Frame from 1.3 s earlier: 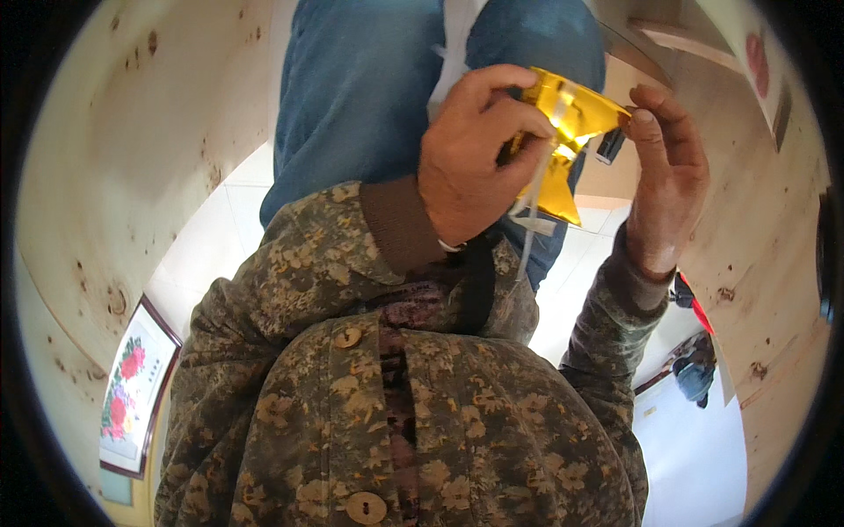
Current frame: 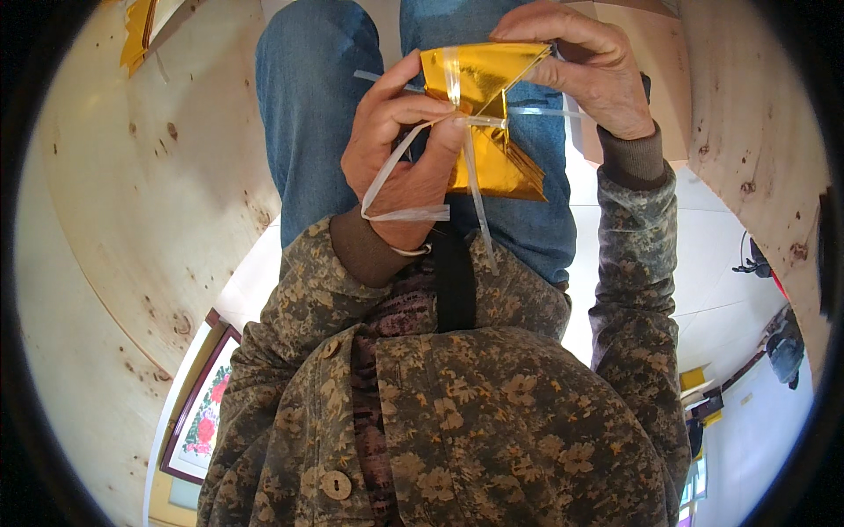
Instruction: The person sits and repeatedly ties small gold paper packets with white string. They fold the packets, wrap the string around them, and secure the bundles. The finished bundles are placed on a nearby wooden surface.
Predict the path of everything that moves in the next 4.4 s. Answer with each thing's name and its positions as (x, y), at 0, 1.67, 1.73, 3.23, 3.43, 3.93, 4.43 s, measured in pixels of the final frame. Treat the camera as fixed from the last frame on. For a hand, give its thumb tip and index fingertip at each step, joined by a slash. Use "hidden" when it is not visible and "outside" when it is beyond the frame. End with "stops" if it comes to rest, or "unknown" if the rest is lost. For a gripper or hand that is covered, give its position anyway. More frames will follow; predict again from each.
tied bundle of folded gold paper: (483, 119) (485, 105) (487, 104) (491, 98) stops
long white plastic string: (429, 125) (486, 76) (489, 76) (487, 91) (482, 97) (502, 117) (440, 100)
left hand: (463, 123)/(443, 106) (434, 104)/(438, 83) (430, 91)/(435, 67) (477, 103)/(435, 65) (474, 100)/(427, 56) (473, 104)/(436, 51) (469, 101)/(429, 49)

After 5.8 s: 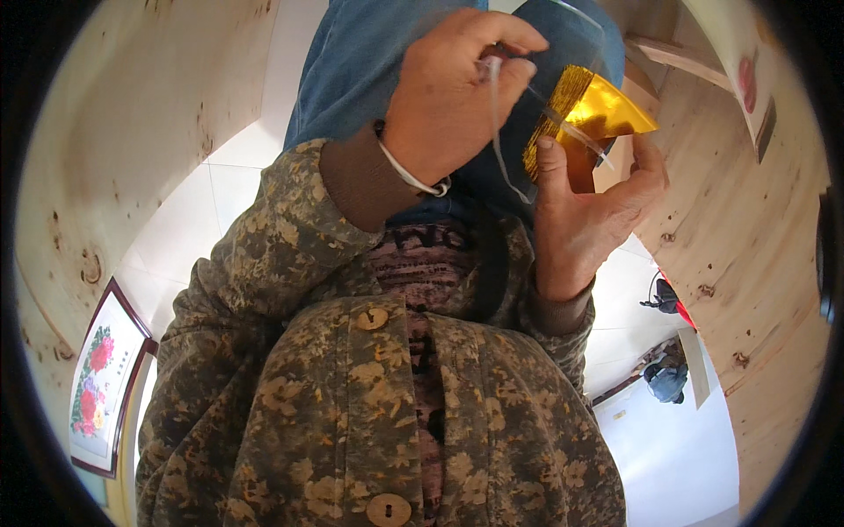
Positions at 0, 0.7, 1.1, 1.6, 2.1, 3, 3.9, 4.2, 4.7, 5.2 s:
long white plastic string: (496, 92) (540, 130) (551, 148) (552, 154) (535, 145) (680, 162) (667, 180) stops
left hand: (517, 64)/(532, 44) (570, 123)/(576, 75) (571, 142)/(583, 84) (573, 140)/(585, 86) (562, 127)/(572, 86) (567, 121)/(568, 71) (537, 174)/(626, 76) (540, 173)/(622, 69) (549, 168)/(625, 70) (552, 180)/(624, 76)
right hand: (533, 141)/(639, 130) (584, 146)/(622, 135) (583, 150)/(606, 134) (579, 147)/(602, 129) (546, 224)/(560, 207) (564, 196)/(575, 189) (574, 179)/(577, 170) (575, 175)/(580, 167) stops

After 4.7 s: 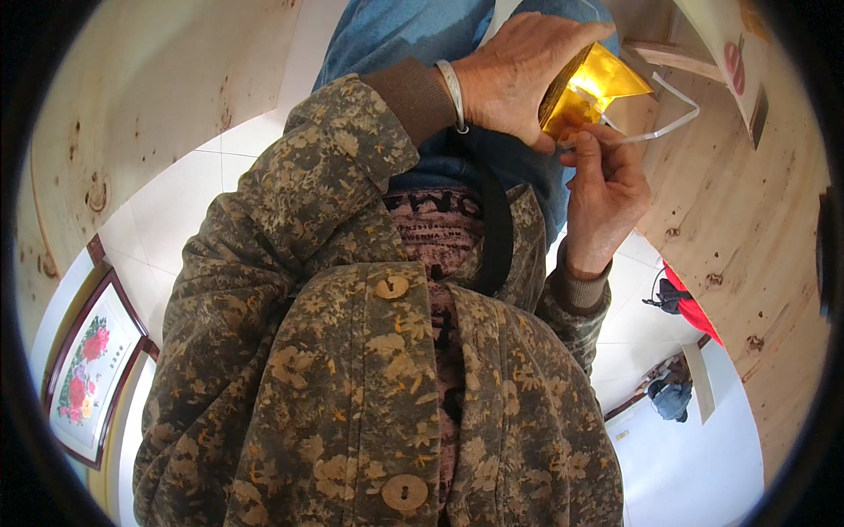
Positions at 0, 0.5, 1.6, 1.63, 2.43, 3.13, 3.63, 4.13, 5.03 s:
long white plastic string: (659, 133) (659, 128) (646, 93) (644, 90) (640, 64) (644, 60) (648, 70) (654, 70) (639, 75)
left hand: (554, 136)/(612, 34) (557, 145)/(611, 39) (566, 88)/(584, 83) (566, 87)/(584, 83) (536, 130)/(598, 40) (553, 125)/(605, 27) (537, 137)/(580, 20) (548, 160)/(600, 76) (583, 113)/(587, 45)
right hand: (582, 132)/(586, 125) (580, 128)/(584, 123) (589, 119)/(590, 113) (590, 117)/(591, 112) (594, 93)/(592, 88) (601, 89)/(594, 89) (599, 102)/(596, 104) (598, 126)/(600, 120) (581, 145)/(614, 126)

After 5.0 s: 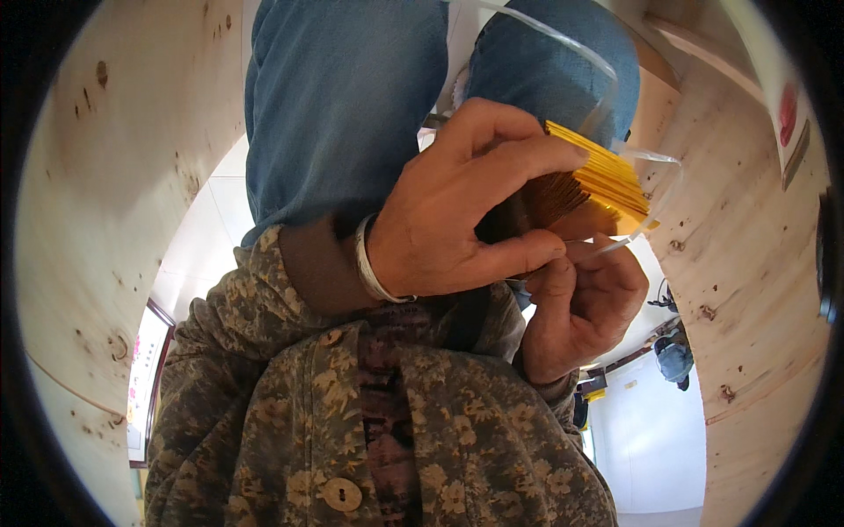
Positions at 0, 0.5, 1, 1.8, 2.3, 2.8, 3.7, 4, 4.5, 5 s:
tied bundle of folded gold paper: (587, 191) (588, 197) (577, 191) (575, 192) (572, 215) (576, 218) (570, 218) (565, 216) (558, 216) (548, 201)
long white plastic string: (659, 161) (628, 143) (603, 128) (609, 120) (617, 110) (612, 98) (611, 93) (611, 93) (601, 87) (599, 94)
left hand: (551, 247)/(580, 150) (562, 230)/(593, 153) (551, 234)/(571, 155) (551, 232)/(571, 155) (523, 287)/(595, 165) (517, 271)/(595, 183) (531, 262)/(587, 173) (527, 253)/(585, 176) (523, 251)/(581, 163) (468, 252)/(544, 143)
right hand: (549, 262)/(599, 238) (559, 247)/(638, 208) (585, 233)/(631, 161) (587, 224)/(627, 157) (588, 224)/(622, 154) (582, 225)/(614, 153) (577, 224)/(608, 150) stops

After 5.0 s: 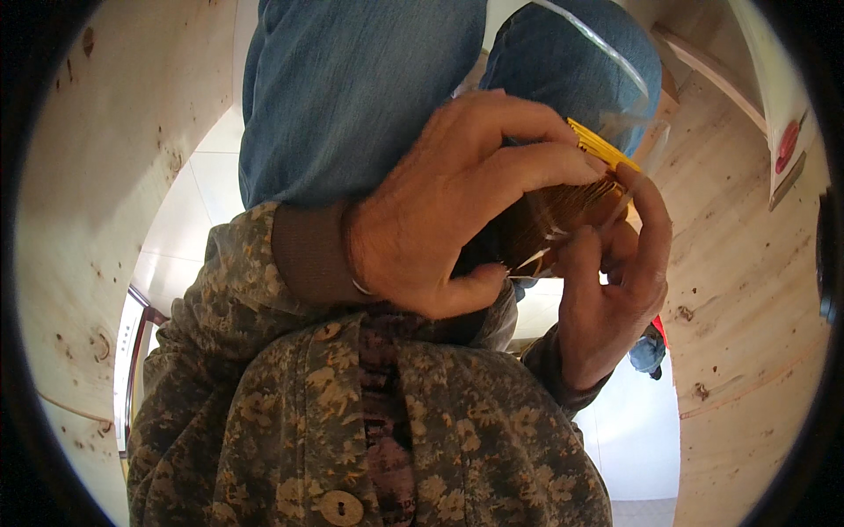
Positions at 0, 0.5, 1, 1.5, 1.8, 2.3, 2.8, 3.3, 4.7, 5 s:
tied bundle of folded gold paper: (570, 208) (573, 192) (568, 182) (581, 136) (603, 111) (736, 476) hidden hidden hidden hidden
long white plastic string: (644, 125) (634, 103) (608, 86) (607, 173) (557, 149) (450, 111) stops
left hand: (485, 251)/(585, 159) (564, 225)/(555, 113) (572, 172)/(544, 123) (569, 106)/(568, 96) (428, 7)/(582, 96) unknown
right hand: (587, 231)/(622, 168) (594, 213)/(630, 159) (596, 205)/(653, 165) (645, 313)/(660, 296) (617, 268)/(625, 252) (512, 251)/(537, 236) (631, 513)/(685, 483) outside (686, 516)/(742, 489) outside/(733, 505)

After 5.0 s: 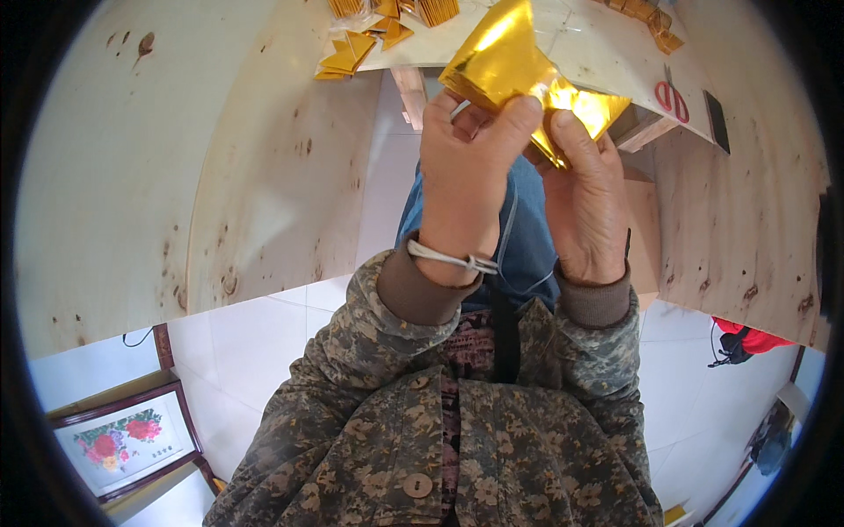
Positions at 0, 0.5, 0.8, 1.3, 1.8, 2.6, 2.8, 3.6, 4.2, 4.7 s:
tied bundle of folded gold paper: (534, 82) (509, 75) (500, 72) (526, 37) (527, 39) (521, 34) (509, 23) (513, 15) (519, 38) (516, 53)
left hand: (531, 101)/(497, 70) (445, 80)/(501, 101) (459, 77)/(484, 78) (508, 70)/(485, 8) (510, 59)/(498, 15) (512, 43)/(504, 11) (494, 24)/(485, 7) (509, 27)/(495, 13) (496, 66)/(485, 15) (497, 68)/(483, 36)
right hand: (578, 109)/(553, 85) (609, 120)/(560, 95) (600, 129)/(566, 103) (536, 98)/(563, 25) (509, 67)/(511, 47) (504, 57)/(508, 35) (525, 38)/outside (513, 27)/(517, 18) (519, 54)/(532, 37) (519, 72)/(528, 44)

